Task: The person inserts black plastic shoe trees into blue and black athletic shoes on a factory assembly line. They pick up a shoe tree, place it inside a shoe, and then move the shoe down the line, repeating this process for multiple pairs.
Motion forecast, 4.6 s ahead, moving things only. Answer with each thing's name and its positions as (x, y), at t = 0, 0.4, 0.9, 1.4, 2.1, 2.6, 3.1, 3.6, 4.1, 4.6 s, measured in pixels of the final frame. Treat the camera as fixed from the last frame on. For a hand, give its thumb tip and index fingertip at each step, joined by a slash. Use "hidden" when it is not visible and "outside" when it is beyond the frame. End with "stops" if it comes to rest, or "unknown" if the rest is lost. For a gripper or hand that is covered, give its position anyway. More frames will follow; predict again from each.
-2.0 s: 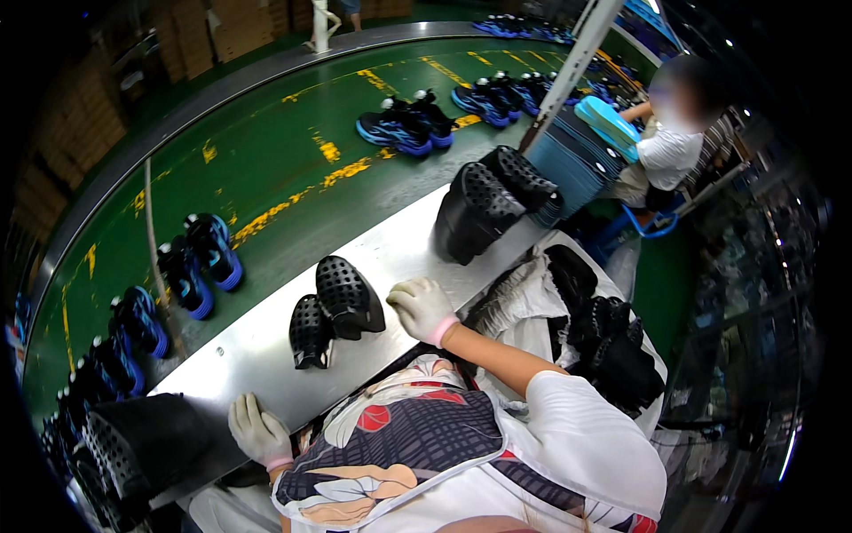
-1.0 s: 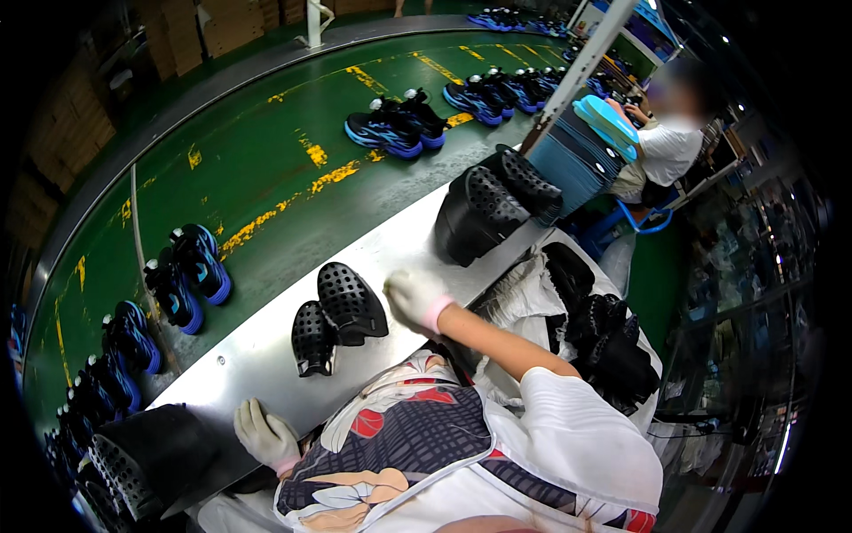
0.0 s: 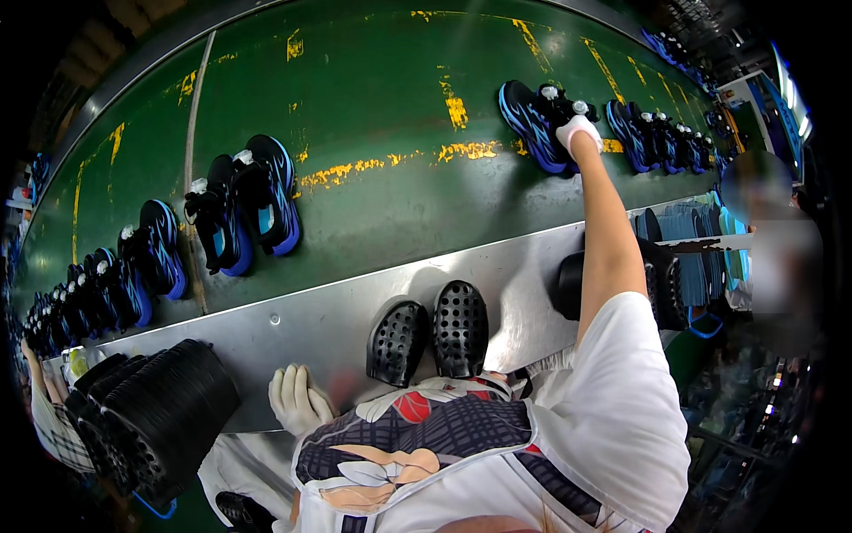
blue and black athletic shoe: (530, 127) (405, 166) (363, 223) (363, 223) (363, 223) (363, 223) (363, 223) (341, 176) (348, 170) (341, 177)
blue and black athletic shoe: (566, 117) (456, 153) (406, 207) stops
black perforated plastic shoe tree: (397, 342) (397, 342) (398, 339) (409, 328) (412, 325) (368, 354) (356, 274) (363, 179) (362, 172) hidden
left hand: (309, 392)/(301, 370) (314, 387)/(307, 367) (331, 343)/(329, 325) (381, 345)/(384, 327) (369, 339)/(376, 324) (325, 306)/(379, 293) (314, 242)/(344, 236) (379, 220)/(378, 206) (387, 229)/(387, 215) (380, 227)/(380, 219)
right hand: (562, 131)/(570, 128) (444, 158)/(456, 148) (410, 363)/(422, 332) (420, 366)/(426, 347) (420, 356)/(426, 335) (412, 399)/(407, 372) (381, 308)/(398, 280) (390, 180)/(406, 166) (368, 187)/(384, 178) (361, 177)/(369, 166)

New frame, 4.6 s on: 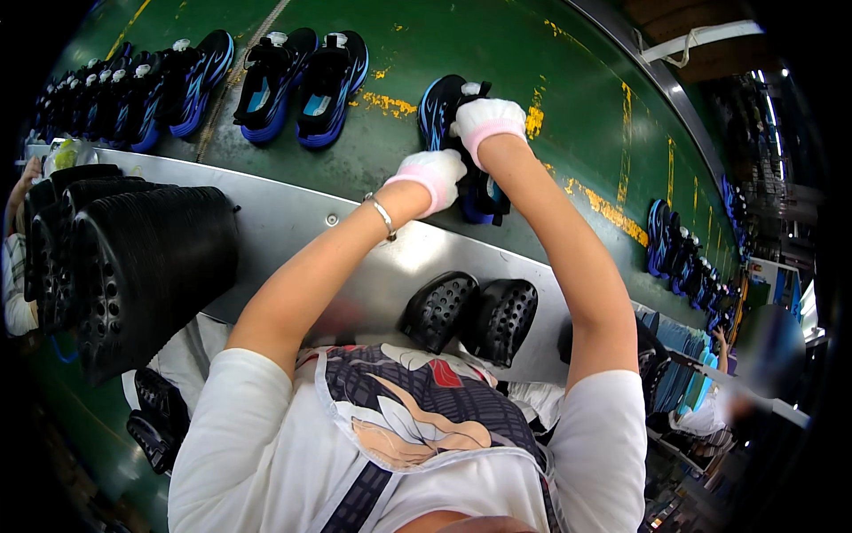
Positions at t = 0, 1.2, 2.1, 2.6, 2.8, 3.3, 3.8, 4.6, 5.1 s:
blue and black athletic shoe: (441, 123) (414, 139) (412, 120) (433, 140) stops
blue and black athletic shoe: (485, 180) (485, 180) (485, 180) (485, 180) (485, 180) (485, 180) (485, 180) (482, 148) (472, 143)
black perforated plastic shoe tree: (505, 321) (520, 325) (519, 318) (532, 332) (539, 324) (488, 257) (544, 239) (495, 162) hidden
left hand: (448, 184)/(449, 178) (422, 136)/(391, 133) (405, 125)/(385, 113) (431, 173)/(434, 144) (497, 254)/(504, 245) (478, 249)/(485, 219) (498, 224)/(491, 181) (493, 200)/(490, 186) (492, 205)/(479, 197)
right hand: (461, 133)/(470, 129) (533, 316)/(534, 312) (490, 351)/(508, 333) (506, 354)/(529, 335) (510, 364)/(540, 340) (491, 315)/(511, 288) (543, 266)/(556, 269) (501, 162)/(511, 167) (485, 172)/(481, 159)

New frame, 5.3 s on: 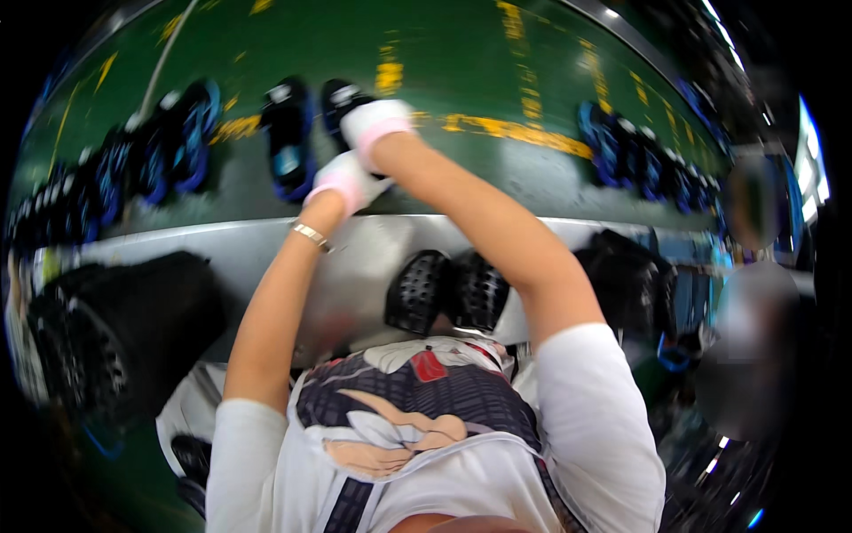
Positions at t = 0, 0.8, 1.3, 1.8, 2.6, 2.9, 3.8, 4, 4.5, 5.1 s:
blue and black athletic shoe: (349, 123) (354, 135) (352, 133) (351, 135) (315, 162) stops
blue and black athletic shoe: (600, 144) (592, 145) (587, 146) (432, 122) (402, 136) (402, 136) (402, 136) (387, 125) (384, 121) (370, 122)
blue and black athletic shoe: (624, 151) (618, 150) (615, 150) (481, 133) (448, 148) stops
black perforated plastic shoe tree: (418, 290) (418, 290) (418, 290) (418, 290) (429, 280) (433, 298) (437, 182) (435, 158) (403, 125) hidden
left hand: (394, 178)/(381, 172) (380, 182)/(356, 178) (381, 180)/(356, 179) (380, 173)/(359, 171) (376, 197)/(371, 168) (386, 218)/(392, 203) (393, 169)/(402, 162) (414, 188)/(404, 155) (413, 175)/(406, 165) (402, 176)/(389, 161)
right hand: (373, 150)/(367, 133) (627, 159)/(629, 159) (608, 158)/(610, 157) (466, 129)/(479, 128) (427, 321)/(441, 296) (442, 342)/(453, 313) (454, 219)/(482, 213) (462, 166)/(481, 162) (396, 133)/(417, 129) (380, 134)/(395, 129)

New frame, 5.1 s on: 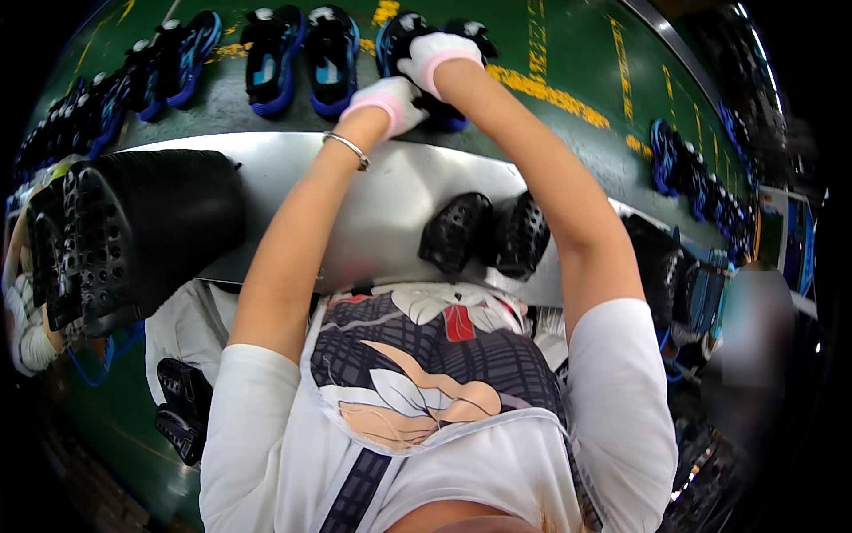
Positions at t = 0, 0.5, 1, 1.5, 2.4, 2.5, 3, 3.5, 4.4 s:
blue and black athletic shoe: (401, 59) (402, 64) (387, 67) (377, 60) (375, 54) stops
blue and black athletic shoe: (459, 69) (459, 69) (459, 69) (459, 69) (459, 69) (459, 69) (459, 69) (425, 55) (428, 65)
black perforated plastic shoe tree: (522, 235) (520, 236) (528, 229) (528, 231) (472, 190) (448, 176) (448, 147) (473, 96) hidden
left hand: (425, 115)/(414, 100) (415, 87)/(403, 64) (398, 57)/(376, 26) (380, 60)/(355, 58) (452, 146)/(506, 155) (434, 141)/(473, 141) (443, 121)/(446, 123) (436, 96)/(425, 81) (455, 125)/(439, 121)
right hand: (409, 68)/(424, 67) (529, 249)/(542, 219) (515, 273)/(532, 245) (518, 281)/(537, 261) (502, 238)/(514, 205) (483, 235)/(493, 192) (445, 201)/(483, 201) (485, 118)/(516, 124) (438, 88)/(447, 85)

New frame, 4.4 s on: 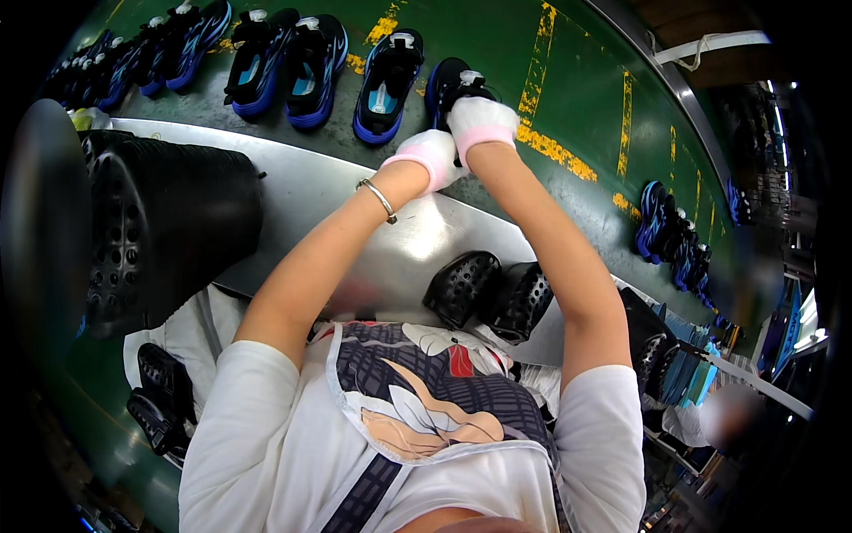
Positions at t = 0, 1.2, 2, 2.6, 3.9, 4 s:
blue and black athletic shoe: (454, 104) (456, 114) (446, 113) (421, 110) hidden hidden
left hand: (467, 170)/(452, 162) (450, 155)/(433, 140) (421, 169)/(412, 154) (397, 158)/(384, 134) (630, 284)/(663, 262) (643, 311)/(675, 297)
right hand: (459, 130)/(467, 127) (581, 228)/(576, 227) (549, 302)/(556, 288) (549, 302)/(558, 286) (389, 511)/(384, 505) (376, 513)/(371, 508)

